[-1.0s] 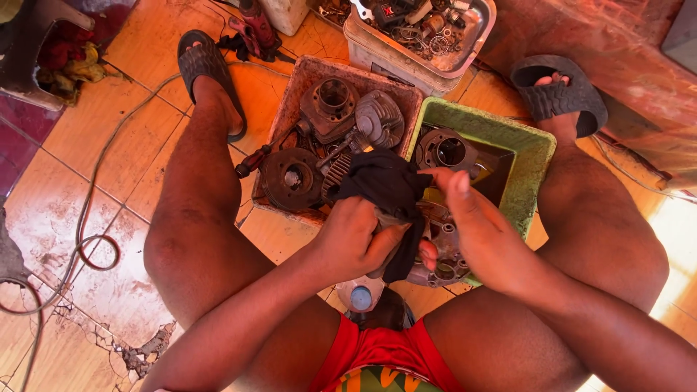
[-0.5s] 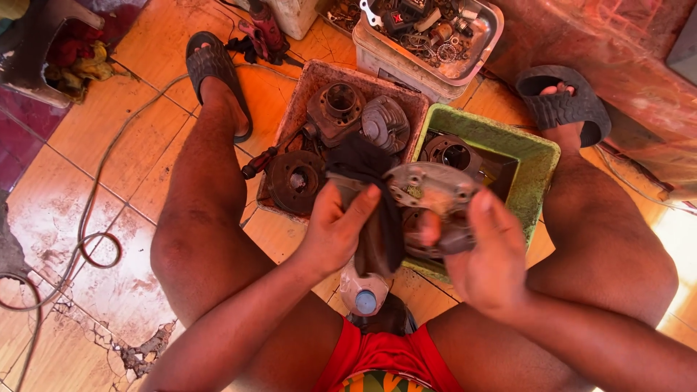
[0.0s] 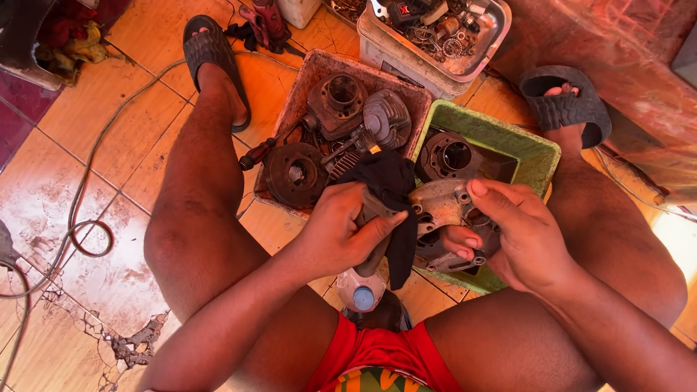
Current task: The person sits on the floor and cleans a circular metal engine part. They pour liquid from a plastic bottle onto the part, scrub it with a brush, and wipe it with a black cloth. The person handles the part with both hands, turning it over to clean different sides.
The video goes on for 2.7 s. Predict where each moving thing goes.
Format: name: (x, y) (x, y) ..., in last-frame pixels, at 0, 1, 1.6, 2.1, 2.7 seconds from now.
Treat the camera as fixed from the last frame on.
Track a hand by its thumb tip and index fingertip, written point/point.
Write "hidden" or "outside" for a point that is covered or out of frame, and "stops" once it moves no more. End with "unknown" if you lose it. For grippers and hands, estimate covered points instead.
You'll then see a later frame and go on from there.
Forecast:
circular metal engine plate: (453, 223) (464, 222) (424, 295) (400, 284) (486, 189)
black cloth: (388, 201) (364, 176) (412, 210) (392, 201) (405, 197)
left hand: (401, 213)/(376, 224) (356, 232)/(365, 217) (374, 272)/(371, 258) (357, 208)/(336, 229) (423, 277)/(392, 272)
right hand: (472, 186)/(476, 220) (501, 168)/(495, 191) (456, 201)/(458, 248) (423, 204)/(414, 233) (512, 162)/(481, 153)

